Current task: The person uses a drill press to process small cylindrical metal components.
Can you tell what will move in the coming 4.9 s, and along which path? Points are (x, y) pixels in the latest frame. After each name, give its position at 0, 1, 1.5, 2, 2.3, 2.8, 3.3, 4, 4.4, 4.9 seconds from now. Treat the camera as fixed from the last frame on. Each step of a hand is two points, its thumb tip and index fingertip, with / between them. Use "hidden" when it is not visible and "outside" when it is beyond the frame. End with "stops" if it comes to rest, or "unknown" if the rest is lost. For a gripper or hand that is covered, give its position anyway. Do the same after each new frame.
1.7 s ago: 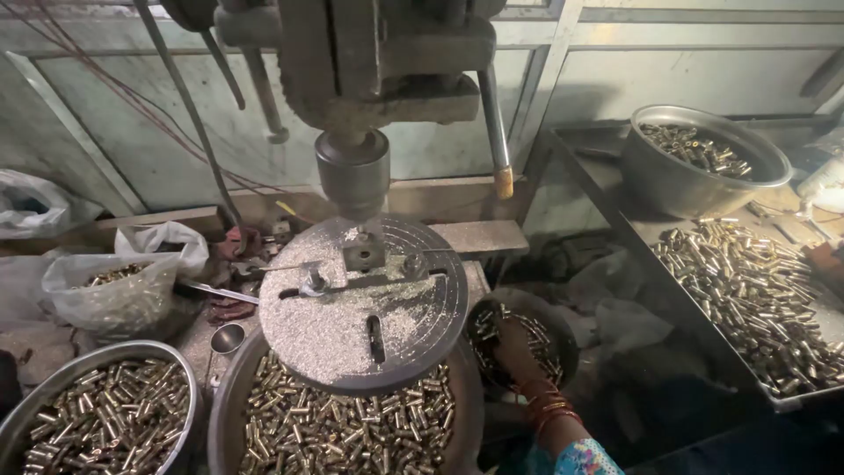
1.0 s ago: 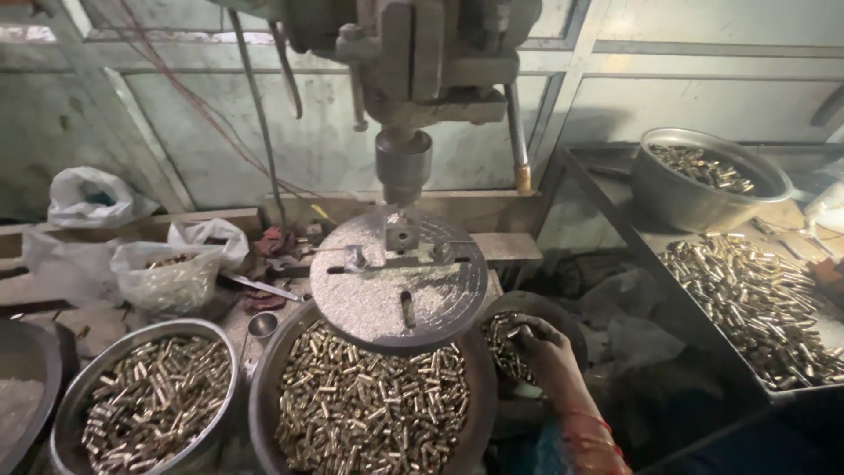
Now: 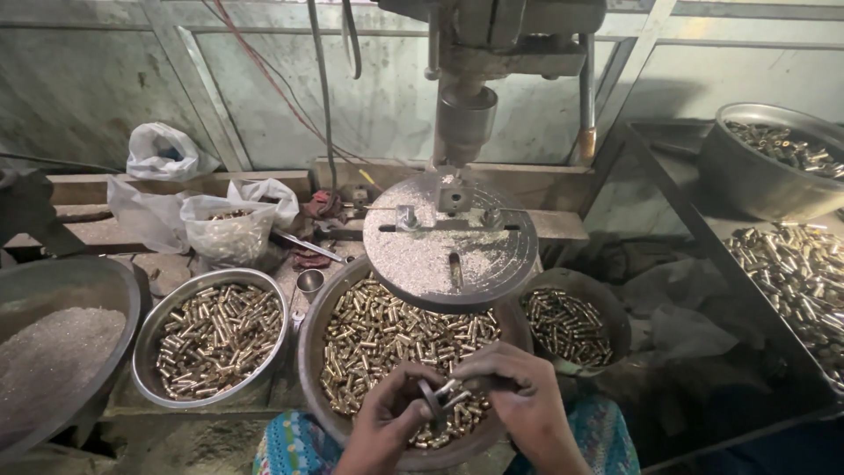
round metal holder jig: (431, 402) (456, 194) (447, 196) (444, 221) (451, 210) (438, 235) (434, 250) (453, 209) (444, 209) (439, 218)
drill press feed lever with orange tip: (587, 99) (587, 99) (587, 41) (595, 68) (594, 76) (594, 76) (594, 76) (594, 76) (576, 55) (582, 68)
left hand: (432, 407)/(436, 381) (439, 225)/(463, 199) (453, 202)/(435, 140) (451, 226)/(424, 170) (446, 223)/(460, 189) (445, 239)/(449, 218) (431, 251)/(438, 234) (443, 218)/(448, 192) (453, 213)/(434, 150) (447, 222)/(430, 166)

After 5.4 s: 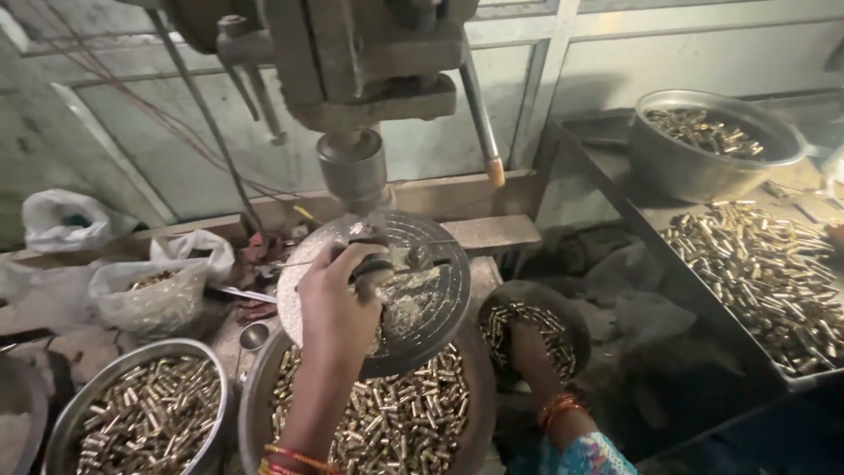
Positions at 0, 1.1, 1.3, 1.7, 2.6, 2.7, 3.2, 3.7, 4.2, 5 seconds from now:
round metal holder jig: (372, 265) (371, 315) (368, 293) (365, 262) (374, 254) (369, 259) (374, 283) (317, 304) (390, 317) (370, 270)
small brass cylinder: hidden (395, 303) (383, 273) hidden hidden hidden hidden hidden hidden hidden
left hand: (369, 281)/(381, 252) (367, 315)/(378, 295) (373, 301)/(375, 277) (355, 265)/(329, 214) (366, 274)/(375, 236) (366, 274)/(380, 241) (381, 289)/(382, 262) (326, 312)/(325, 288) (393, 327)/(402, 298) (360, 289)/(360, 251)
right hand: (513, 336)/(506, 326) (409, 297)/(402, 286) (413, 298)/(404, 274) (496, 226)/(509, 192) (510, 250)/(511, 251) (504, 305)/(506, 300) (496, 330)/(496, 313) (508, 305)/(508, 298) (454, 310)/(449, 281) (461, 321)/(441, 298)

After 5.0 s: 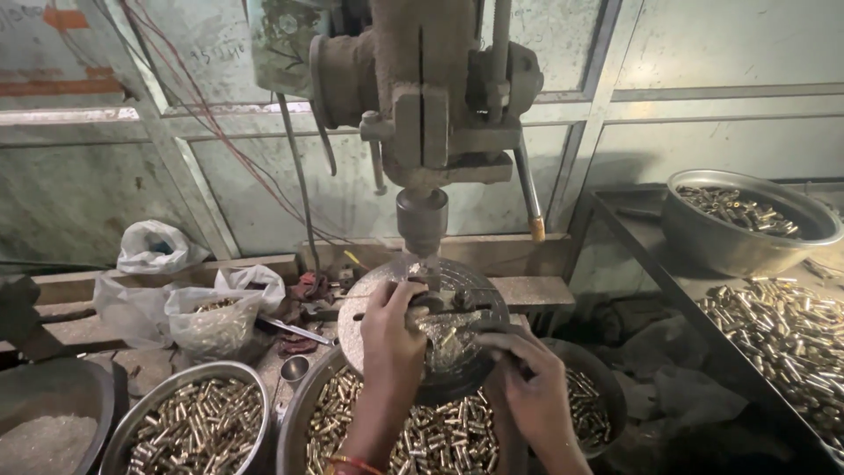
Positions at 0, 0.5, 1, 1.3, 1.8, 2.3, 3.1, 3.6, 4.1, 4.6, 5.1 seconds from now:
round metal holder jig: (422, 302) (415, 299) (420, 290) (424, 300) (394, 316) (424, 319) (413, 306) (421, 286) (412, 313) (426, 330) (421, 301)
drill press feed lever with orange tip: (527, 185) (532, 160) (524, 182) (524, 182) (524, 182) (524, 182) (532, 147) (524, 180) stops
small brass cylinder: hidden hidden hidden hidden (537, 316) (445, 301) hidden hidden hidden hidden hidden
left hand: (412, 317)/(416, 285) (420, 305)/(400, 250) (417, 304)/(417, 270) (418, 307)/(431, 281) (403, 323)/(403, 300) (427, 330)/(430, 308) (413, 308)/(391, 251) (419, 292)/(419, 262) (416, 318)/(416, 293) (424, 327)/(435, 315) (412, 312)/(415, 284)
right hand: (498, 355)/(482, 331) (507, 170)/(508, 153) (544, 269)/(549, 254) (536, 398)/(534, 387) (544, 323)/(545, 309) (468, 324)/(462, 303) (499, 154)/(508, 130) (546, 284)/(554, 278) (542, 376)/(543, 364) (468, 327)/(461, 310) (494, 337)/(484, 320)

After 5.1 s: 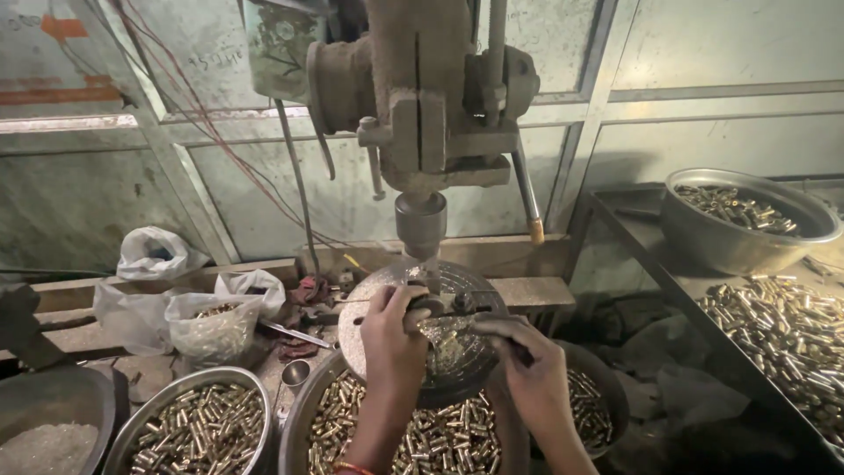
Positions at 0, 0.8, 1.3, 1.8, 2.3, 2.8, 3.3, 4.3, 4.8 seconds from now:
round metal holder jig: (422, 306) (416, 299) (425, 297) (410, 320) (445, 332) (416, 310) (416, 292) (425, 295) (389, 322)
drill press feed lever with orange tip: (526, 187) (533, 161) (525, 184) (525, 184) (525, 184) (525, 184) (515, 156) (524, 177) (524, 177)
left hand: (413, 317)/(415, 289) (426, 308)/(402, 257) (422, 308)/(431, 281) (419, 322)/(417, 304) (443, 332)/(453, 320) (420, 313)/(422, 290) (426, 295)/(403, 242) (422, 306)/(434, 278) (400, 332)/(408, 316)
right hand: (497, 341)/(486, 324) (509, 176)/(518, 151) (544, 379)/(544, 374) (545, 373)/(544, 365) (488, 331)/(480, 314) (497, 326)/(485, 306) (498, 168)/(510, 135) (526, 377)/(523, 375) (550, 359)/(550, 352)

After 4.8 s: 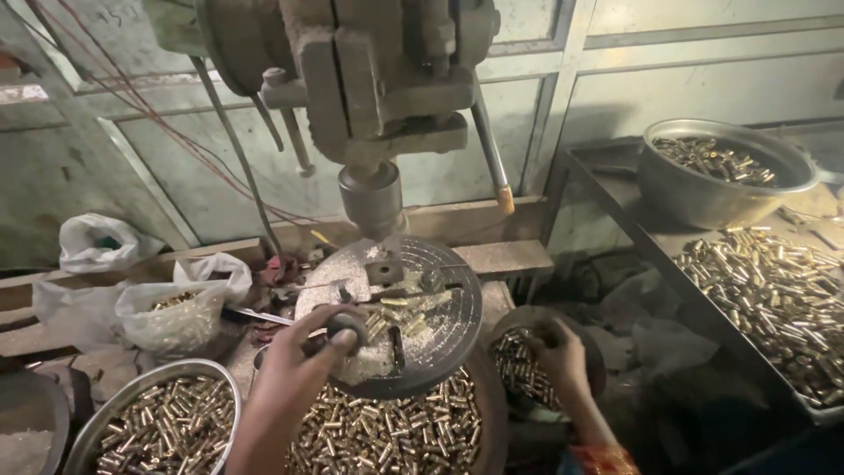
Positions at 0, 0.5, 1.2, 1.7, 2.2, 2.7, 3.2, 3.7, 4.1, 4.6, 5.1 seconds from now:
round metal holder jig: (346, 329) (416, 344) (387, 296) (374, 294) (396, 271) (386, 300) (407, 332) (405, 333) (378, 303) (382, 287) (382, 293)
drill press feed lever with orange tip: (491, 152) (491, 152) (491, 152) (498, 119) (497, 152) (497, 152) (497, 152) (497, 152) (497, 152) (482, 128) (488, 141)
left hand: (359, 340)/(367, 320) (417, 346)/(432, 328) (370, 305)/(379, 276) (384, 298)/(352, 235) (394, 285)/(384, 248) (389, 309)/(391, 281) (404, 332)/(417, 312) (399, 334)/(412, 315) (385, 308)/(383, 284) (390, 291)/(361, 236) (386, 304)/(351, 255)
right hand: (529, 341)/(529, 333) (462, 334)/(452, 321) (484, 325)/(467, 301) (480, 137)/(484, 114) (507, 229)/(513, 211) (525, 355)/(522, 343) (461, 312)/(456, 298) (449, 309)/(446, 300) (451, 325)/(443, 298) (471, 150)/(484, 100) (471, 162)/(487, 123)

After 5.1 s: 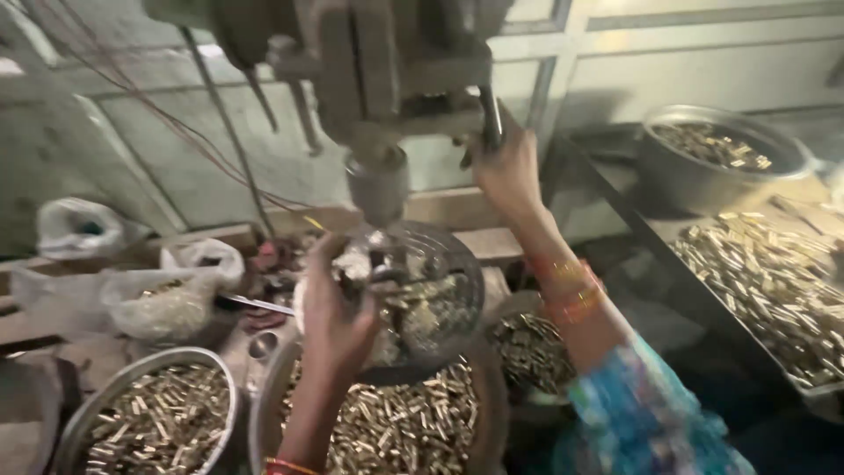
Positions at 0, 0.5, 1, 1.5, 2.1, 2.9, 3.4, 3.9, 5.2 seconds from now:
round metal holder jig: (380, 277) (383, 271) (360, 305) (412, 312) (381, 274) (380, 267) (393, 271) (371, 302) (389, 272)
drill press feed lever with orange tip: (491, 119) (496, 126) (496, 126) (496, 126) (496, 126) (501, 103) (500, 124) stops
small brass cylinder: hidden hidden (511, 300) (438, 308) hidden hidden hidden hidden hidden
left hand: (383, 288)/(347, 238) (385, 283)/(392, 253) (369, 311)/(373, 287) (418, 320)/(431, 309) (363, 282)/(370, 256) (391, 277)/(362, 224) (394, 277)/(402, 251) (380, 313)/(378, 284) (372, 287)/(387, 257)
right hand: (470, 142)/(487, 101) (500, 348)/(494, 336) (520, 304)/(516, 296) (474, 311)/(462, 295) (494, 309)/(471, 286) (486, 121)/(502, 93) (512, 346)/(506, 338) (503, 344)/(501, 339) (491, 322)/(469, 300)

